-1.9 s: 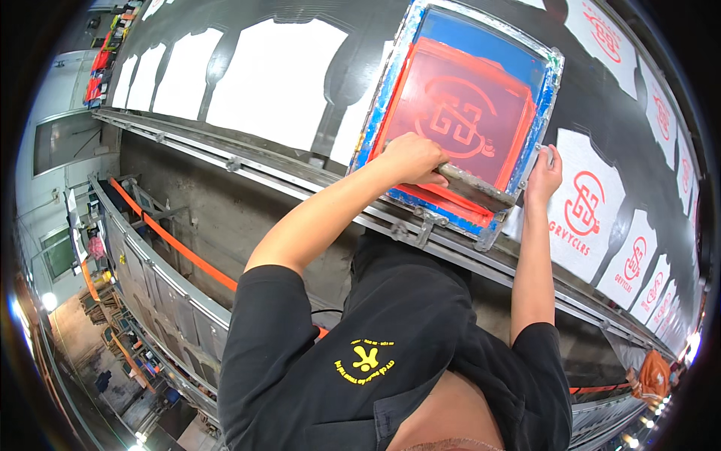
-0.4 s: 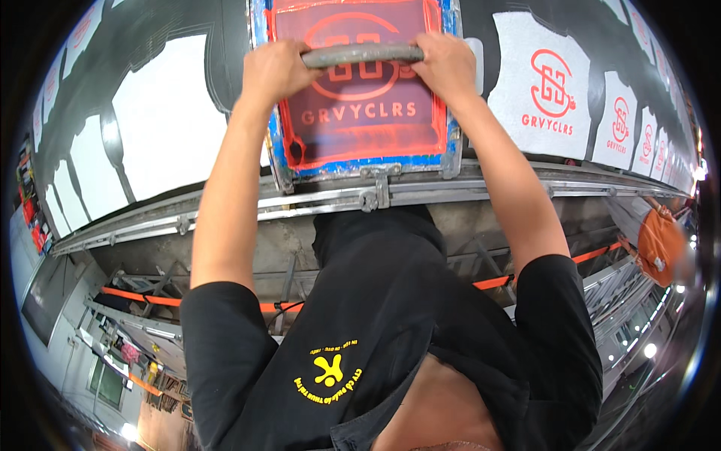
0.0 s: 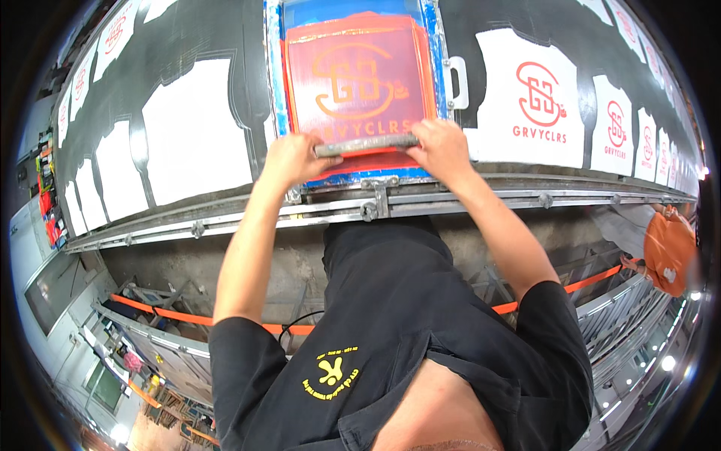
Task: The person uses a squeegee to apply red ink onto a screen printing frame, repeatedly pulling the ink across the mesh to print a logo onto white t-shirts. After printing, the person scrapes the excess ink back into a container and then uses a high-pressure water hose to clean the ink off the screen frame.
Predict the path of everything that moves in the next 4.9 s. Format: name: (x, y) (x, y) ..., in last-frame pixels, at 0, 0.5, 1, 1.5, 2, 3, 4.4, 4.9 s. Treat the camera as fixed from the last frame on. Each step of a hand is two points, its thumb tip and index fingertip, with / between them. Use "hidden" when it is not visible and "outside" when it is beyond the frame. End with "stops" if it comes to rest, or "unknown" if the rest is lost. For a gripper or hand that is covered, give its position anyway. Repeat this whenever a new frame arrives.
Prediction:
squeegee with grey handle: (366, 145) (365, 39) (371, 160) (365, 31) (372, 167) (227, 166) (196, 75) (193, 117)
blue screen printing frame: (356, 85) (356, 85) (356, 85) (356, 85) (356, 85) (219, 111) (183, 132) (183, 132)
left hand: (336, 157)/(318, 143) (335, 53)/(309, 47) (337, 172)/(322, 158) (333, 47)/(308, 42) (332, 174)/(324, 158) (222, 176)/(208, 166) (174, 98)/(169, 91) (178, 134)/(172, 128)
right hand: (414, 146)/(414, 131) (404, 44)/(410, 31) (414, 159)/(417, 145) (402, 37)/(413, 26) (409, 175)/(417, 154) (297, 64)/(312, 54) (227, 75)/(242, 53) (213, 112)/(218, 100)

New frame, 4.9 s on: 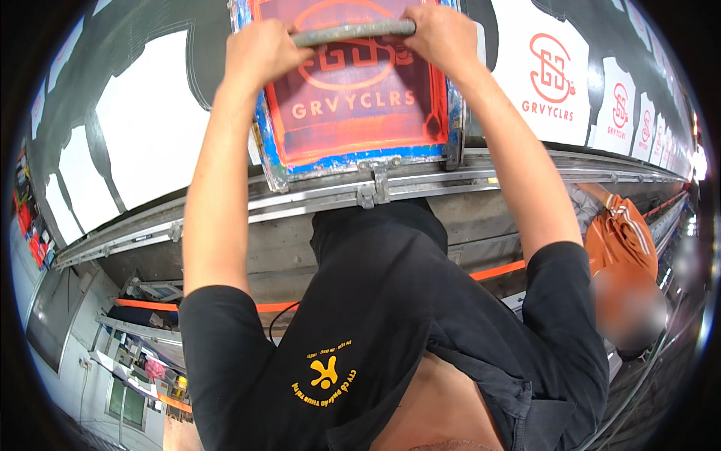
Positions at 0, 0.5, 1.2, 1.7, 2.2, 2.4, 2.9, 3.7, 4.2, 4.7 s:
squeegee with grey handle: (354, 32) (356, 85) (360, 73) (359, 43) (351, 18) (362, 105) (369, 134) (186, 164) (171, 159) (150, 57)
blue screen printing frame: (349, 51) (349, 51) (349, 51) (349, 51) (349, 51) (349, 51) (349, 43) (156, 108) (148, 116) (143, 127)
left hand: (313, 51)/(289, 43) (320, 107)/(292, 97) (313, 89)/(297, 80) (322, 69)/(284, 63) (310, 39)/(283, 33) (314, 122)/(301, 103) (338, 153)/(341, 129) (181, 183)/(166, 171) (163, 174)/(160, 155) (135, 82)/(130, 70)
right hand: (399, 34)/(409, 22) (402, 89)/(419, 77) (418, 73)/(419, 65) (399, 52)/(424, 39) (396, 21)/(413, 10) (420, 103)/(421, 95) (469, 26)/(480, 22) (238, 46)/(253, 33) (226, 53)/(240, 38) (225, 60)/(247, 45)

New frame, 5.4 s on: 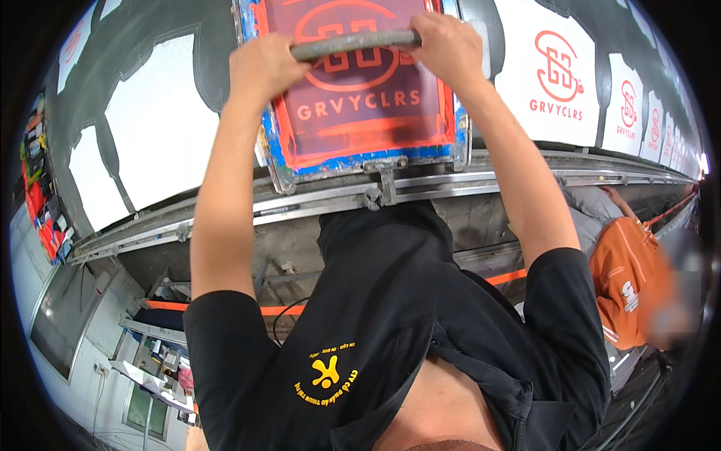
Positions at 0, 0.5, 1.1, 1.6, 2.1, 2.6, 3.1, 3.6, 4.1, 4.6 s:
squeegee with grey handle: (355, 44) (360, 73) (356, 30) (361, 91) outside (369, 140) (378, 137) (218, 177) (181, 192) (117, 139)
blue screen printing frame: (351, 54) (351, 54) (351, 54) (351, 54) (351, 54) (351, 54) (355, 33) (198, 91) (162, 119) (155, 124)
left hand: (310, 62)/(292, 53) (322, 96)/(295, 90) (307, 50)/(294, 43) (322, 113)/(294, 107) (310, 4)/(280, 3) (319, 160)/(312, 131) (344, 152)/(349, 132) (202, 193)/(201, 171) (170, 207)/(168, 189) (130, 166)/(128, 173)
right hand: (404, 47)/(419, 36) (407, 77)/(428, 64) (400, 35)/(421, 23) (407, 93)/(427, 79) outside (410, 146)/(424, 130) (472, 10)/(483, 5) (289, 26)/(305, 12) (226, 58)/(245, 40) (216, 66)/(237, 43)

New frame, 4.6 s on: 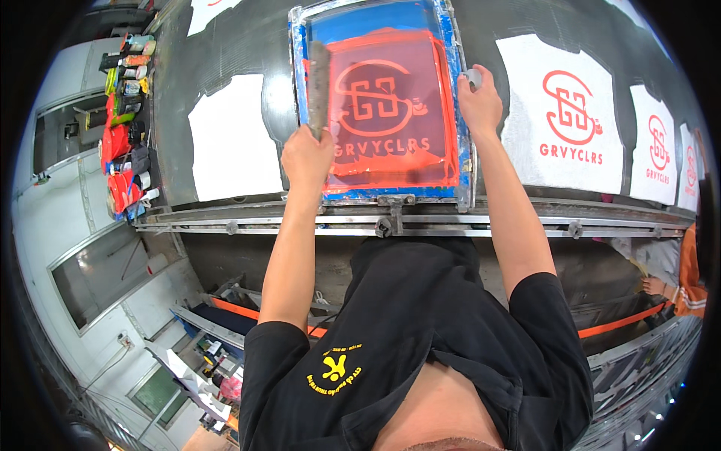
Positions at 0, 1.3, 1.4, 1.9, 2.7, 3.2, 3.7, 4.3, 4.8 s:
squeegee with grey handle: (319, 96) (390, 62) (392, 45) (381, 42) (386, 133) (379, 51) (388, 169) (378, 39) (388, 179)
left hand: (327, 131)/(315, 139) (359, 74)/(359, 67) (357, 57)/(358, 50) (347, 59)/(328, 58) (355, 147)/(339, 140) (348, 67)/(328, 65) (358, 183)/(342, 171) (348, 54)/(326, 54) (349, 188)/(343, 169)
right hand: (463, 78)/(477, 68) (468, 82)/(485, 71) (472, 83)/(488, 73) (421, 42)/(435, 26) (425, 136)/(441, 126) (416, 53)/(432, 43) (437, 164)/(441, 159) (411, 42)/(431, 30) (428, 181)/(438, 172)

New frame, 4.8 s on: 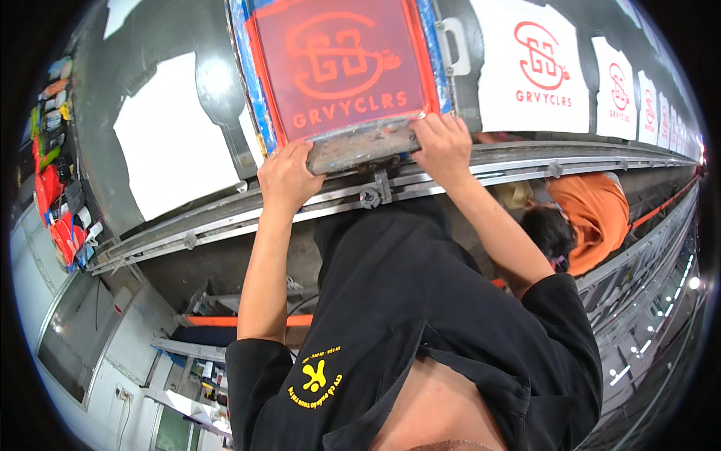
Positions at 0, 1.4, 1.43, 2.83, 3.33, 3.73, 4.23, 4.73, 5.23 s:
squeegee with grey handle: (362, 145) (180, 177) (181, 177) (153, 88) (187, 195) (157, 117) (169, 133) (169, 163) (158, 106)
blue screen printing frame: (338, 59) (179, 132) (180, 131) (152, 152) stops
left hand: (317, 164)/(307, 143) (177, 188)/(165, 180) (177, 189)/(165, 180) (141, 109)/(136, 103) (170, 211)/(163, 196) (143, 139)/(136, 136) (155, 152)/(148, 144) (158, 185)/(151, 179) (144, 128)/(136, 123)
right hand: (406, 140)/(419, 130) (232, 73)/(243, 63) (232, 73)/(244, 62) (171, 81)/(180, 61) (218, 183)/(210, 180) (186, 105)/(184, 92) (196, 115)/(193, 105) (191, 161)/(193, 144) (180, 94)/(185, 78)

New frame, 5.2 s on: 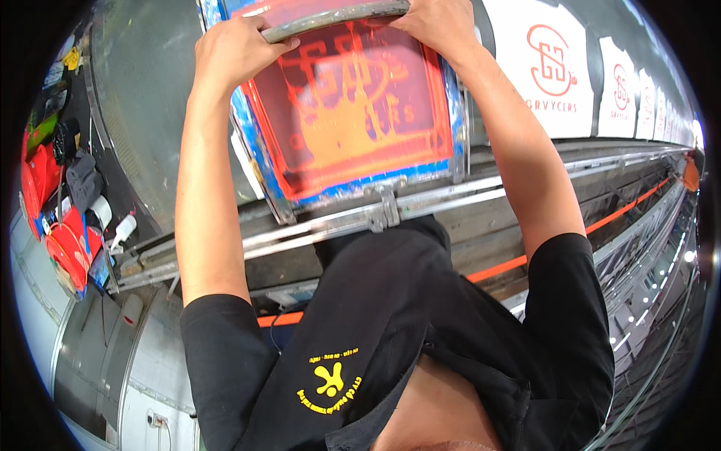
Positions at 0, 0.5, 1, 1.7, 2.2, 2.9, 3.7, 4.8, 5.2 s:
squeegee with grey handle: (335, 19) (359, 144) (363, 119) outside (361, 153) (304, 150) (137, 254) (145, 351) (190, 387)
blue screen printing frame: (340, 81) (340, 81) (340, 81) (340, 61) (341, 66) (370, 64) (372, 161) (323, 86) (219, 206)
left hand: (292, 43)/(261, 37) (329, 170)/(293, 161) (350, 134)/(312, 109) outside (335, 180)/(352, 150) (294, 186)/(271, 186) (106, 286)/(118, 215) (133, 385)/(123, 318) (190, 401)/(179, 361)
right hand: (385, 18)/(405, 2) (387, 156)/(415, 124) (437, 58)/(448, 53) (468, 24)/(467, 26) (454, 19)/(451, 19) (455, 23)/(449, 26) (565, 123)/(539, 75) (489, 46)/(467, 37) (390, 141)/(334, 99)

